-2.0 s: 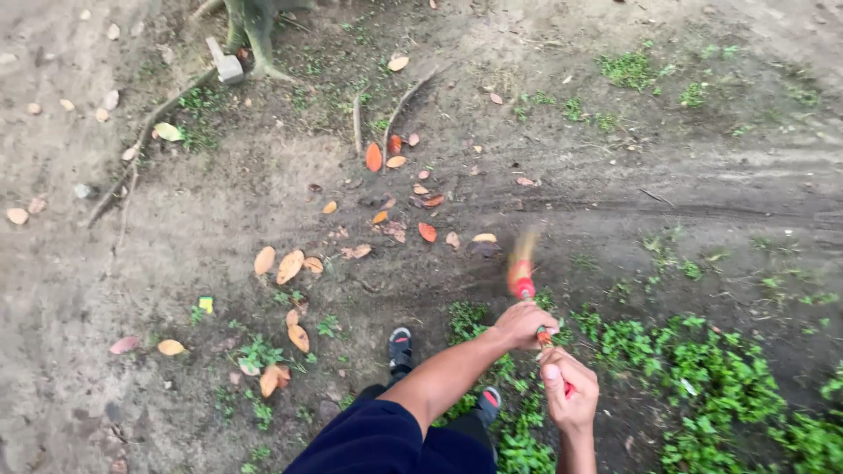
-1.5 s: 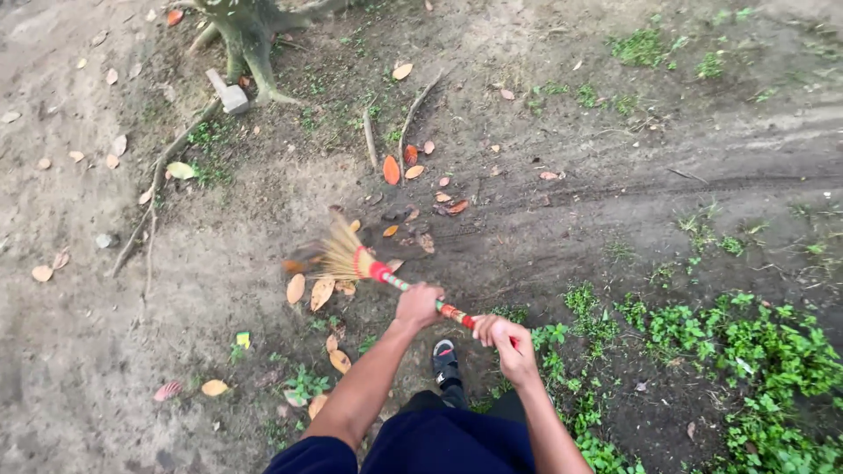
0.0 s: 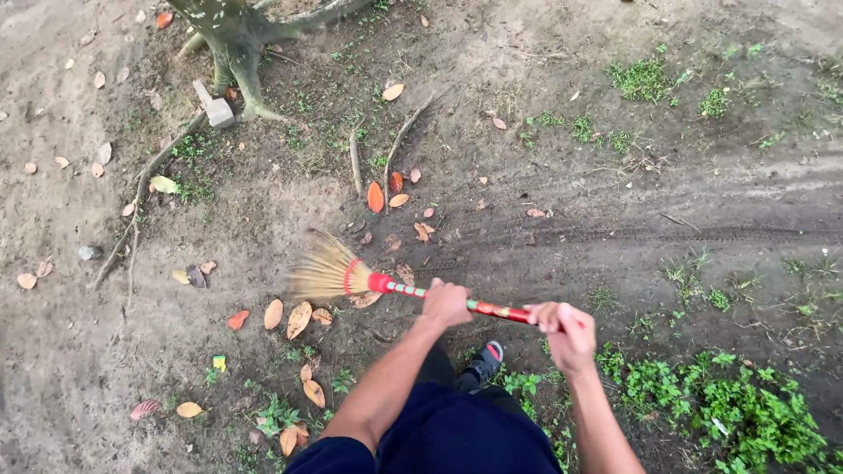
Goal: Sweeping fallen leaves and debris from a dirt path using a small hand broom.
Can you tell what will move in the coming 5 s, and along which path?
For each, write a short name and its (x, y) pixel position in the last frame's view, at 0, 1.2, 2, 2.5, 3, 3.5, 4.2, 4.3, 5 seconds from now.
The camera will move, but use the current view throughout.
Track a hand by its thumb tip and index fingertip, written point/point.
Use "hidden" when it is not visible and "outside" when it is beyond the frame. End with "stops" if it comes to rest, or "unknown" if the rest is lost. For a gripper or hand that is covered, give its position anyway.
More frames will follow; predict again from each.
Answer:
straw broom with red patterned handle: (406, 290) (432, 274) (500, 243) (431, 232) (596, 209) (440, 242) (536, 207) (589, 203) (488, 190)
left hand: (463, 315)/(465, 308) (479, 300)/(480, 295) (525, 280)/(534, 274) (478, 260)/(480, 258) (629, 257)/(638, 250) (499, 259)/(495, 253) (594, 248)/(597, 240) (635, 258)/(644, 247) (531, 230)/(534, 227)
right hand: (559, 307)/(552, 330) (556, 292)/(553, 316) (538, 290)/(545, 299) (560, 263)/(556, 284) (697, 277)/(686, 291) (561, 241)/(561, 263) (708, 251)/(681, 272) (741, 283)/(713, 299) (619, 238)/(606, 257)

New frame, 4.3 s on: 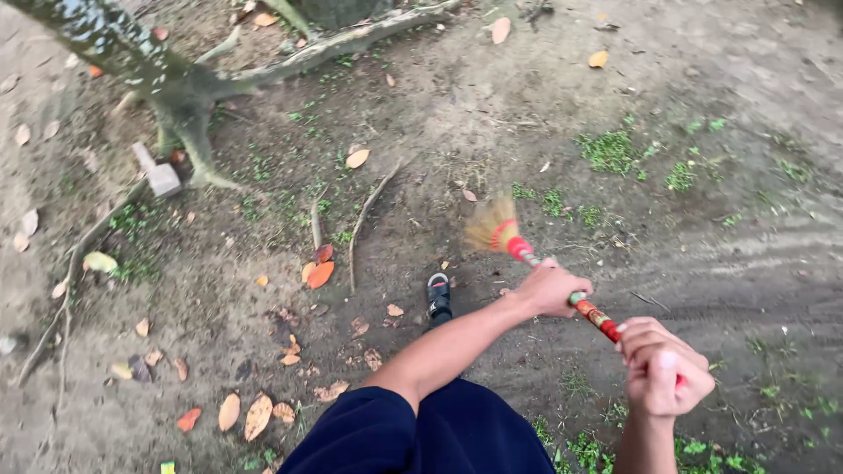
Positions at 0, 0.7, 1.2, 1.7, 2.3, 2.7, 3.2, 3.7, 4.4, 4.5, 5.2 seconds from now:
straw broom with red patterned handle: (532, 261) (440, 240) (510, 213) (575, 195) (398, 243) (549, 181) (537, 169) (363, 222) (490, 106) (469, 111) (331, 178)
left hand: (575, 309)/(582, 299) (482, 277)/(484, 274) (546, 263)/(552, 251) (590, 240)/(593, 234) (442, 263)/(442, 261) (592, 214)/(592, 211) (557, 206)/(559, 194) (420, 241)/(418, 234) (526, 151)/(529, 143) (508, 152)/(508, 143) (394, 183)/(393, 182)
right hand: (659, 351)/(638, 363) (559, 295)/(548, 312) (639, 276)/(620, 292) (616, 259)/(621, 273) (525, 231)/(523, 253) (729, 195)/(713, 218) (572, 216)/(593, 221) (491, 204)/(492, 227) (538, 135)/(544, 153) (505, 138)/(516, 151) (465, 113)/(465, 137)

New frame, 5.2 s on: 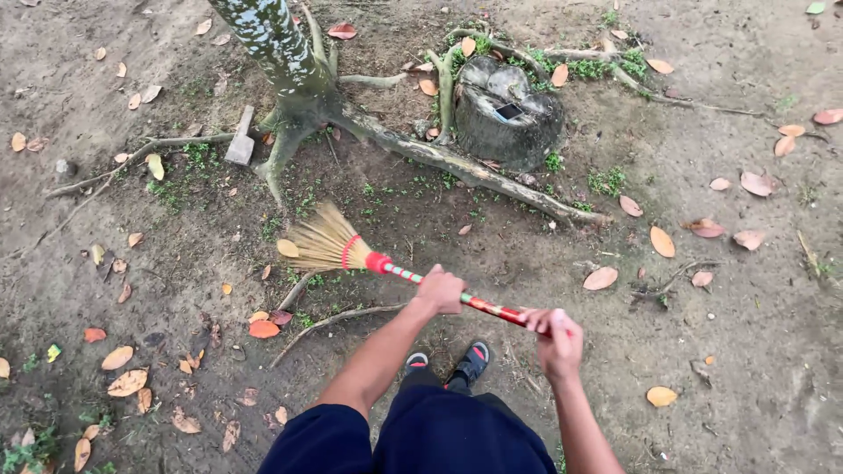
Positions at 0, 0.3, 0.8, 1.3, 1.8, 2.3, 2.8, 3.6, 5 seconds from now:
straw broom with red patterned handle: (403, 274) (501, 264) (510, 265) (380, 268) (550, 274) (565, 295) (479, 295) (588, 267) (398, 217)
left hand: (454, 302)/(455, 300) (546, 305)/(546, 301) (535, 304)/(541, 299) (433, 293)/(432, 290) (582, 318)/(586, 314) (587, 331)/(594, 329) (511, 326)/(516, 321) (595, 317)/(598, 315) (443, 255)/(442, 245)
right hand: (553, 312)/(540, 331) (649, 335)/(626, 353) (540, 335)/(552, 345) (502, 293)/(493, 311) (681, 357)/(660, 367) (679, 356)/(663, 367) (640, 335)/(622, 352) (651, 325)/(650, 337) (494, 245)/(493, 267)

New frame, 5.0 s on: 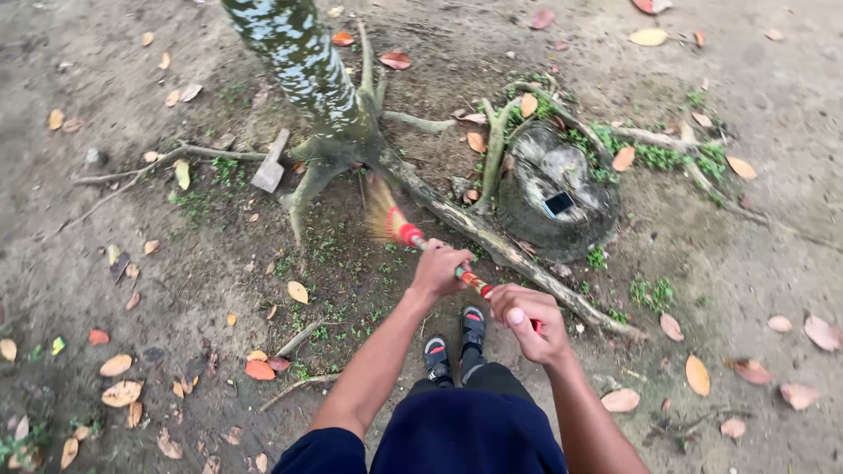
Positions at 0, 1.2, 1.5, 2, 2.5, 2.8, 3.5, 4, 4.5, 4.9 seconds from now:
straw broom with red patterned handle: (421, 244) (323, 279) (343, 281) (220, 364) (264, 307) (326, 280) (213, 370) outside (234, 461) (167, 450)
left hand: (465, 278)/(466, 268) (393, 276)/(387, 249) (413, 286)/(413, 270) (304, 343)/(303, 330) (355, 299)/(349, 278) (403, 288)/(401, 261) (301, 330)/(290, 323) (319, 420)/(296, 416) (282, 387)/(270, 384) (222, 375)/(215, 373)
right hand: (513, 307)/(509, 323) (388, 276)/(398, 298) (334, 308)/(362, 318) (253, 380)/(280, 384) (343, 313)/(356, 336) (336, 338)/(362, 345) (273, 356)/(293, 356) (253, 412)/(287, 409) (256, 435)/(278, 415) outside/(239, 462)

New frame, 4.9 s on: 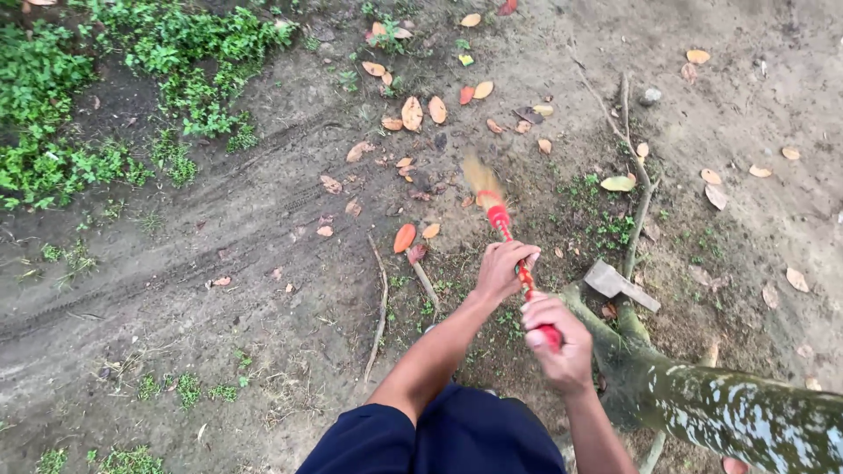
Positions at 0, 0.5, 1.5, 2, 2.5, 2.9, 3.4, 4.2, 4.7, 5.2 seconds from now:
straw broom with red patterned handle: (507, 234) (397, 296) (427, 256) (399, 273) (405, 288) (477, 242) (367, 266) (452, 247) (417, 205) (302, 289)
left hand: (535, 261)/(537, 254) (448, 298)/(447, 268) (464, 275)/(466, 265) (445, 293)/(446, 277) (447, 307)/(449, 279) (492, 268)/(499, 257) (428, 289)/(425, 270) (495, 274)/(502, 254) (462, 242)/(470, 224) (352, 303)/(354, 287)
right hand: (513, 333)/(522, 332) (494, 309)/(498, 319) (456, 362)/(487, 361) (445, 365)/(472, 357) (464, 336)/(480, 344) (463, 339)/(481, 340) (446, 337)/(456, 344) (481, 300)/(498, 309) (430, 309)/(448, 312) (356, 316)/(365, 324)

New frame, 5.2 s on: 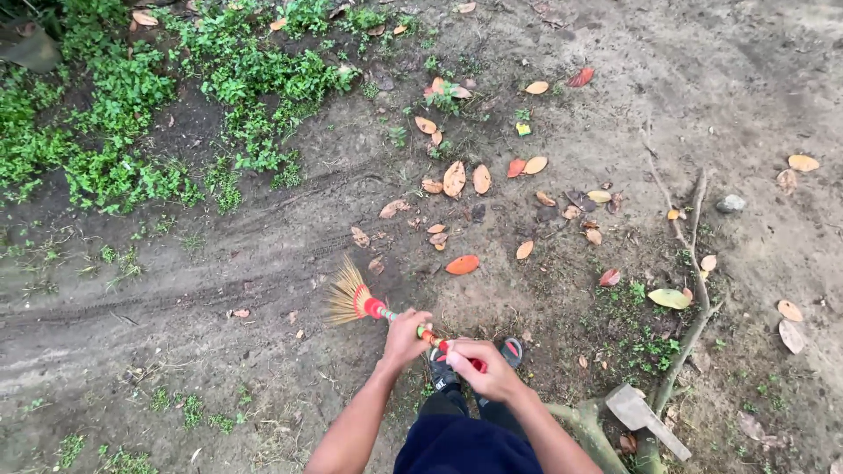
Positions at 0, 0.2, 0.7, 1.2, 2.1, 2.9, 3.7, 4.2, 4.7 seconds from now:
straw broom with red patterned handle: (390, 316) (417, 320) (556, 275) (449, 268) (470, 250) (455, 241) (586, 287) (602, 260) (421, 259)
left hand: (428, 333)/(432, 317) (449, 341)/(455, 323) (561, 306)/(582, 295) (497, 302)/(501, 276) (501, 285)/(506, 261) (499, 276)/(509, 254) (585, 320)/(600, 309) (606, 302)/(618, 293) (454, 283)/(463, 268)
right hand: (451, 358)/(457, 366) (464, 365)/(476, 375) (530, 366)/(548, 376) (518, 352)/(541, 360) (483, 319)/(502, 333) (538, 299)/(540, 311) (611, 341)/(622, 364) (619, 384)/(649, 402) (484, 295)/(481, 306)

